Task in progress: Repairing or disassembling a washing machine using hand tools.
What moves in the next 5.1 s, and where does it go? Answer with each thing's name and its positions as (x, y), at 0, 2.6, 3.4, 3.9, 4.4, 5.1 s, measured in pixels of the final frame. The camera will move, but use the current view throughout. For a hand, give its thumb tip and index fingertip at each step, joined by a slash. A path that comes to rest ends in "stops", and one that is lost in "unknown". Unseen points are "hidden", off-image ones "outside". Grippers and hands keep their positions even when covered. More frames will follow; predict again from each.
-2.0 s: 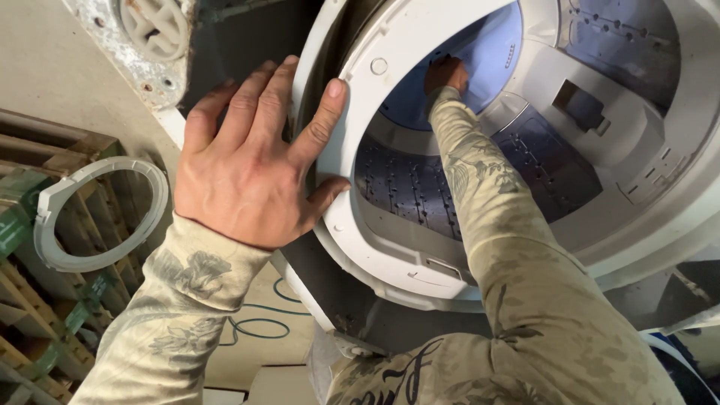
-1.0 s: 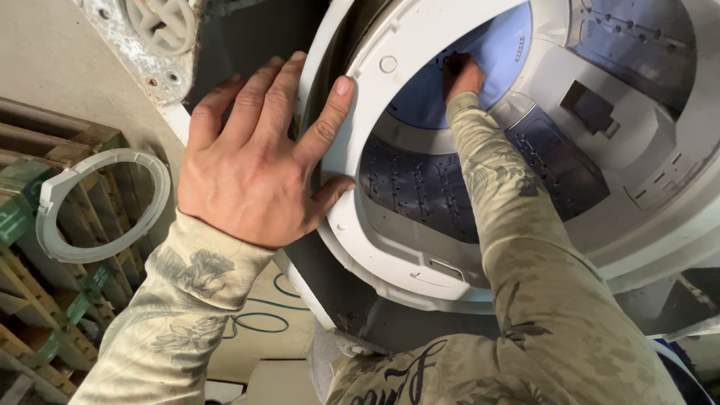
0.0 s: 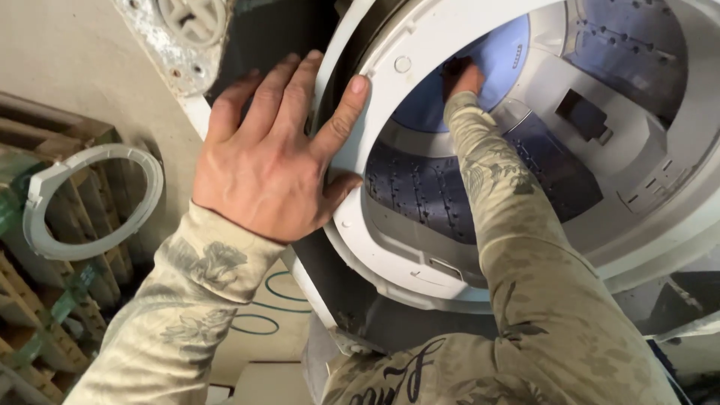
ratchet wrench with orange handle and extension bar: hidden outside outside outside outside (519, 270)
left hand: (354, 178)/(364, 72) (246, 392)/(259, 383) outside outside outside (343, 337)/(299, 241)

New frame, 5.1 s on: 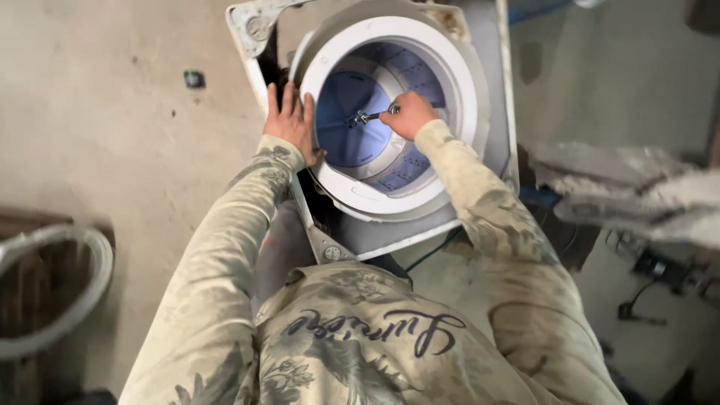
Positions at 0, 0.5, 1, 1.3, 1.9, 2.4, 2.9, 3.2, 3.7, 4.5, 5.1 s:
right hand: (382, 118)/(396, 113) (377, 120)/(385, 115) (378, 126)/(387, 122) (379, 128)/(387, 123) (378, 124)/(386, 120) (377, 126)/(386, 121) (383, 106)/(381, 112) (383, 112)/(378, 109) (374, 126)/(376, 114) (377, 127)/(389, 114) (373, 117)/(377, 108)

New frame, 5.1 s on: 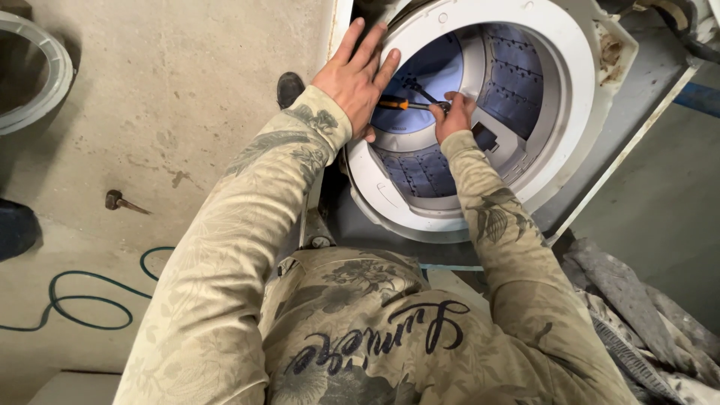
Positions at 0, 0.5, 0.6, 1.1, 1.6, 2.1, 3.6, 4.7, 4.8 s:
ratchet wrench with orange handle and extension bar: (428, 105) (415, 116) (418, 115) (441, 113) (440, 117) (417, 115) (428, 106) (452, 97) (451, 98)
right hand: (434, 106)/(445, 96) (423, 130)/(418, 121) (421, 130)/(422, 114) (438, 122)/(448, 103) (439, 111)/(446, 99) (421, 124)/(432, 110) (447, 97)/(440, 104) (434, 117)/(446, 97) (436, 118)/(446, 100)

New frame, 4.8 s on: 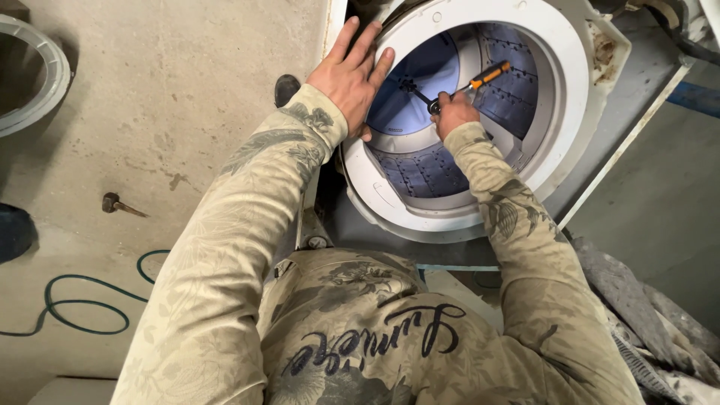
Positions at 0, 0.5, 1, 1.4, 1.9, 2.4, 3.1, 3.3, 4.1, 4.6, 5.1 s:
ratchet wrench with orange handle and extension bar: (448, 97) (429, 113) (429, 94) (449, 101) (435, 117) (420, 102) (460, 85) (448, 103) (416, 122) (444, 109) (440, 110)
right hand: (433, 117)/(443, 99) (437, 101)/(442, 95) (431, 112)/(444, 92) (430, 121)/(446, 105) (426, 115)/(449, 98) (447, 98)/(435, 103) (445, 101)/(442, 96) (443, 116)/(441, 107) (423, 103)/(427, 108) (426, 128)/(429, 124) (427, 124)/(432, 123)

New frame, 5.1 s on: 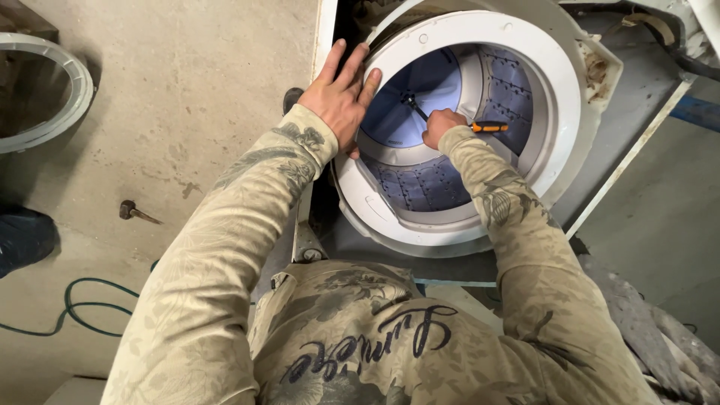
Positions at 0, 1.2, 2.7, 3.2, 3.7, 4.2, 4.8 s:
ratchet wrench with orange handle and extension bar: (441, 121) (417, 117) (420, 116) (420, 115) (420, 125) (406, 137) (439, 122)
left hand: (349, 152)/(374, 68) (352, 149)/(376, 67) (355, 133)/(372, 69) (352, 137)/(370, 69) (352, 130)/(371, 66) (352, 127)/(370, 69) (352, 151)/(375, 71)
right hand: (428, 135)/(433, 134) (416, 123)/(420, 129) (416, 128)/(426, 133) (417, 122)/(422, 129) (416, 119)/(419, 126) (419, 117)/(422, 126) (421, 139)/(427, 138)

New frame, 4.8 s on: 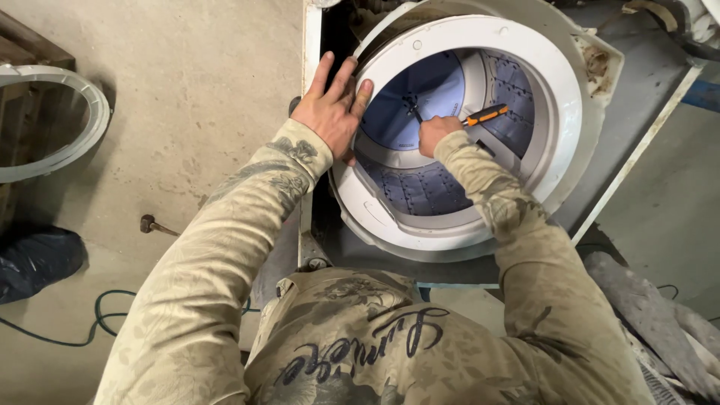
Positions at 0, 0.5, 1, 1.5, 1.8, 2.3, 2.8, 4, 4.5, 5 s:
ratchet wrench with orange handle and extension bar: (441, 124) (436, 135) (418, 127) (426, 126) (460, 167) (497, 262) (451, 322) hidden outside outside
left hand: (350, 160)/(368, 80) (354, 126)/(368, 79) (350, 122)/(364, 80) (345, 159)/(364, 82) (338, 163)/(356, 80) (341, 160)/(361, 79) (378, 276)/(381, 233) (264, 348)/(254, 305) outside outside
right hand: (423, 142)/(430, 140) (419, 140)/(426, 141) (413, 135)/(422, 138) (422, 135)/(432, 136) (472, 203)/(480, 195) (507, 312)/(514, 300) (499, 383)/(490, 353) unknown

